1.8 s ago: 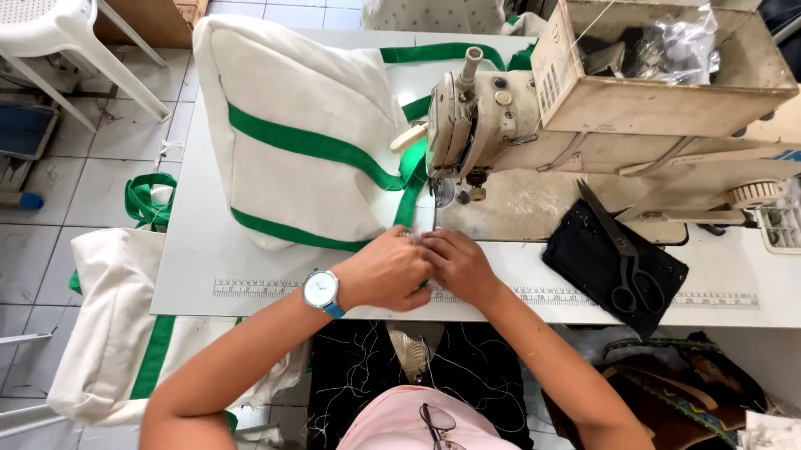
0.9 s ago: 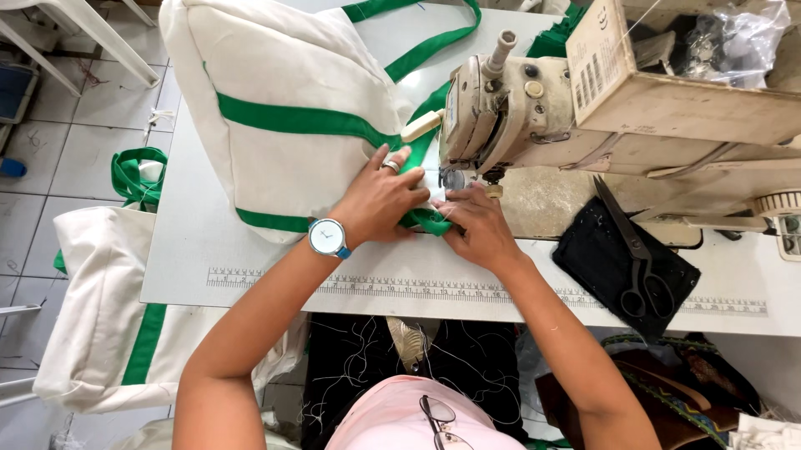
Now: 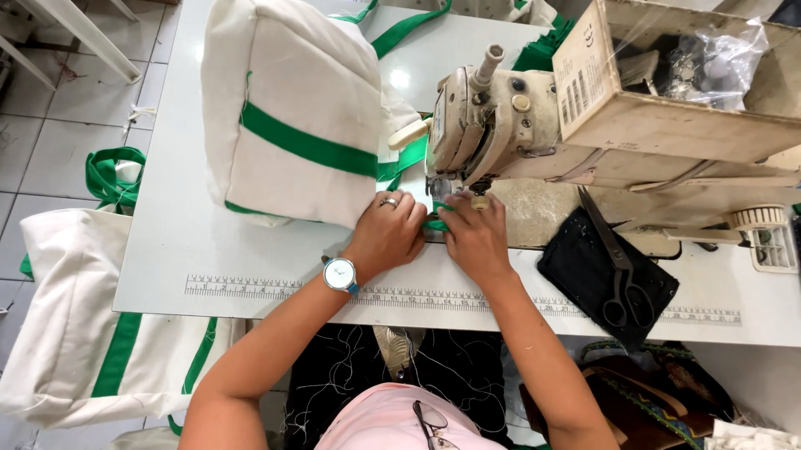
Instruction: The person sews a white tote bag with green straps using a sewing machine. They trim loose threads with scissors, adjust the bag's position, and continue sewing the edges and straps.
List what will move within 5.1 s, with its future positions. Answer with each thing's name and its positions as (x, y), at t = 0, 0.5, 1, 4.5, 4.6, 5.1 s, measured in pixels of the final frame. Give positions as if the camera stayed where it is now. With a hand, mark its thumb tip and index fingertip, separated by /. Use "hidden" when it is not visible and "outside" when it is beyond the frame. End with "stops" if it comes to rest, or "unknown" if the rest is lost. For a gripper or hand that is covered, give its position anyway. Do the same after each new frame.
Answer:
white tote bag with green straps: (307, 119) (301, 115) (304, 108) (235, 91) (224, 91) (229, 93)
large black scissors: (618, 259) (618, 259) (618, 259) (522, 274) (467, 283) (399, 262)
left hand: (421, 230)/(416, 215) (417, 224)/(411, 214) (415, 217)/(407, 208) (395, 218)/(396, 185) (366, 202)/(372, 197) (358, 221)/(353, 218)
right hand: (446, 221)/(440, 212) (644, 234)/(636, 230) (652, 247)/(658, 242) (524, 333)/(524, 333) (485, 339)/(485, 349) (417, 300)/(416, 320)

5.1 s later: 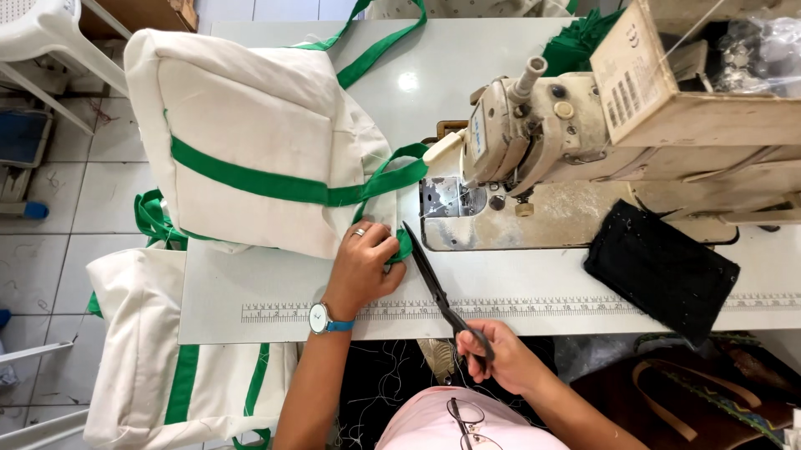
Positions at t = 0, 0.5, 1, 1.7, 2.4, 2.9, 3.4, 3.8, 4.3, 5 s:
white tote bag with green straps: (257, 148) (258, 175) (258, 202) (239, 225) (259, 178) (176, 160) outside outside (274, 170) (274, 170)
large black scissors: (443, 304) (472, 309) (435, 327) (402, 369) (593, 255) (644, 237) (631, 223) (631, 229) (629, 251) (446, 332)
left hand: (394, 258)/(389, 255) (334, 311)/(321, 309) (335, 281)/(325, 270) (270, 397)/(275, 393) (349, 243)/(338, 203) (144, 124)/(147, 95) outside outside (237, 328)/(238, 307) (245, 374)/(254, 394)
right hand: (461, 333)/(462, 352) (487, 366)/(497, 374) (454, 381)/(463, 386) (448, 399)/(445, 409) (627, 308)/(622, 289) (657, 282)/(670, 274) (630, 275)/(643, 264) (647, 285)/(659, 270) (650, 305)/(657, 305) (468, 385)/(469, 383)

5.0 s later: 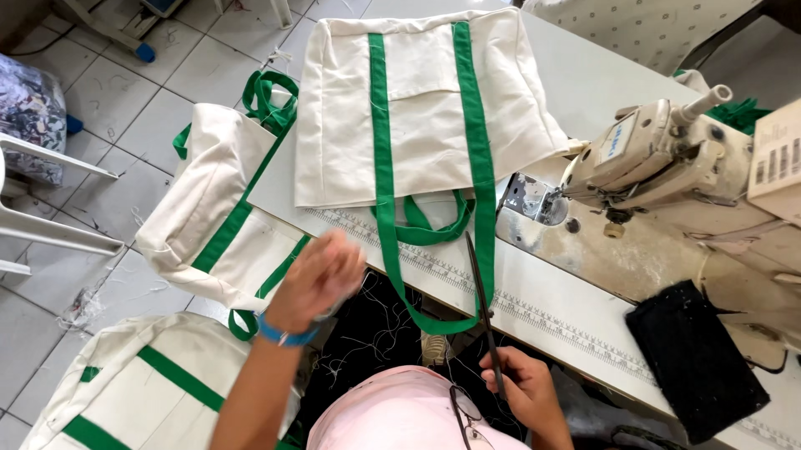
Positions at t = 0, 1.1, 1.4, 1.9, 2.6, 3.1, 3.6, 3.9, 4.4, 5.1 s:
white tote bag with green straps: (423, 110) (419, 166) (415, 173) (415, 173) (415, 173) (428, 170) (427, 169) (423, 168) (425, 157) (433, 162)
large black scissors: (486, 318) (575, 317) (512, 272) (413, 207) (422, 203) (425, 198) (429, 204) (406, 189) (399, 157) (400, 163)
left hand: (338, 250)/(334, 271) (380, 265)/(338, 275) (332, 144)/(314, 123) (310, 123)/(315, 135) (367, 98)/(375, 66) (384, 96)/(382, 94) (362, 65)/(366, 72) (361, 70)/(364, 78) (361, 71)/(364, 79) (366, 76)/(366, 85)
right hand: (485, 370)/(485, 369) (569, 369)/(564, 356) (506, 329)/(506, 321) (415, 250)/(416, 260) (433, 237)/(422, 246) (434, 237)/(423, 247) (437, 236)/(427, 249) (422, 214)/(412, 232) (422, 174)/(408, 192) (421, 181)/(408, 202)

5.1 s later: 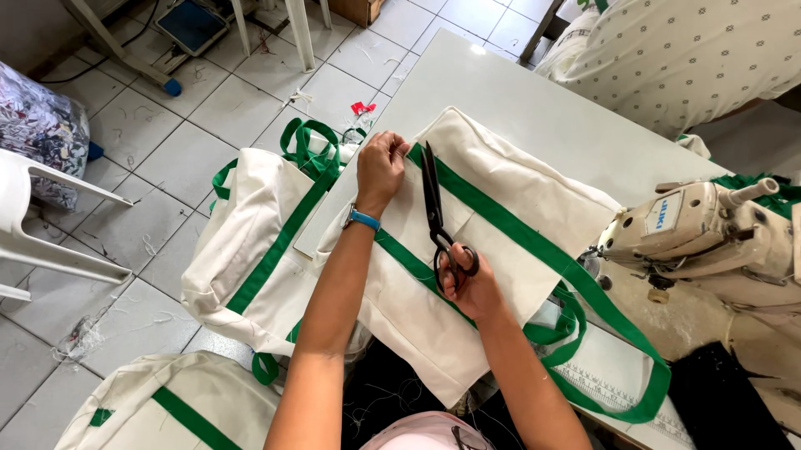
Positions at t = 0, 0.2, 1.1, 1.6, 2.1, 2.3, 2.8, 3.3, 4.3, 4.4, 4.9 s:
white tote bag with green straps: (476, 231) (475, 230) (460, 227) stops
large black scissors: (436, 225) (433, 221) (448, 221) (441, 223) (418, 233) (417, 232) (415, 230) (415, 232) (397, 270) (411, 267) (413, 288)
left hand: (406, 141)/(404, 149) (407, 142)/(404, 152) (309, 113)/(280, 106) (387, 160)/(385, 163) (372, 150)/(369, 154) (372, 149)/(372, 154) (337, 197)/(329, 179) (329, 193)/(331, 197) (300, 196)/(308, 201) (282, 198)/(290, 205) (277, 233)/(284, 235)
right hand: (456, 244)/(442, 264) (456, 237)/(439, 258) (472, 235)/(450, 254) (463, 241)/(443, 259) (451, 244)/(437, 266) (447, 245)/(436, 265) (437, 247)/(429, 265) (433, 252)/(428, 269) (434, 284)/(423, 307) (445, 284)/(432, 306) (445, 316)/(432, 335)

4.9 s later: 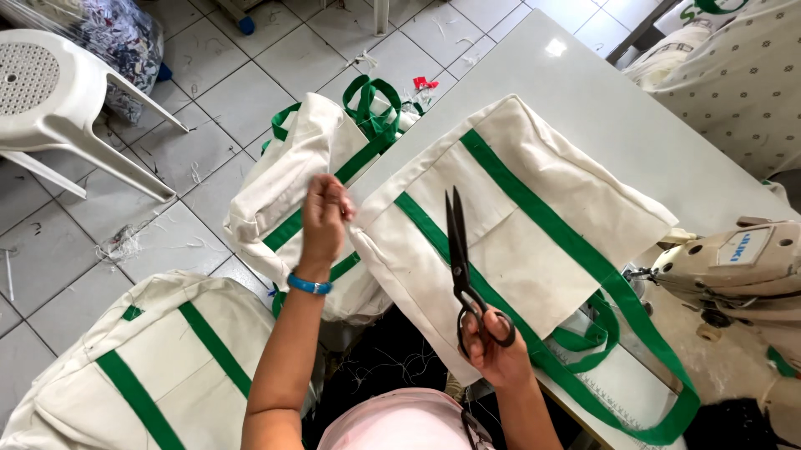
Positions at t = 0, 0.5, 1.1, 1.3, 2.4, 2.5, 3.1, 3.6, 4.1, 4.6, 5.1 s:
large black scissors: (461, 278) (447, 286) (429, 299) (427, 299) (496, 310) (498, 314) (487, 332) (471, 339) (468, 329) (463, 336) (441, 318)
left hand: (340, 190)/(346, 195) (374, 214)/(385, 207) (365, 202)/(374, 204) (308, 197)/(308, 181) (444, 248)/(448, 256) (438, 240)/(445, 245) (435, 241)/(441, 248) (428, 234)/(436, 237) (427, 239)/(436, 238) (415, 222)/(418, 227) (403, 220)/(402, 226)
right hand: (488, 313)/(469, 328) (470, 330)/(458, 339) (453, 336)/(442, 349) (449, 338)/(440, 350) (513, 362)/(495, 368) (512, 363)/(495, 371) (505, 379)/(491, 387) (503, 382)/(484, 392) (498, 373)/(478, 380) (491, 378)/(471, 387) (468, 362)/(458, 370)

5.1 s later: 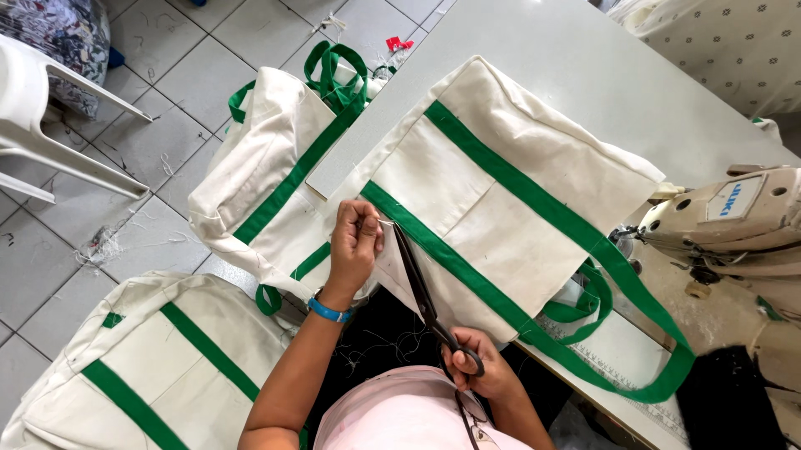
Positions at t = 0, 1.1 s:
large black scissors: (427, 310) (444, 312)
left hand: (374, 214)/(375, 220) (358, 199)/(361, 207)
right hand: (456, 354)/(448, 361) (467, 369)/(461, 367)

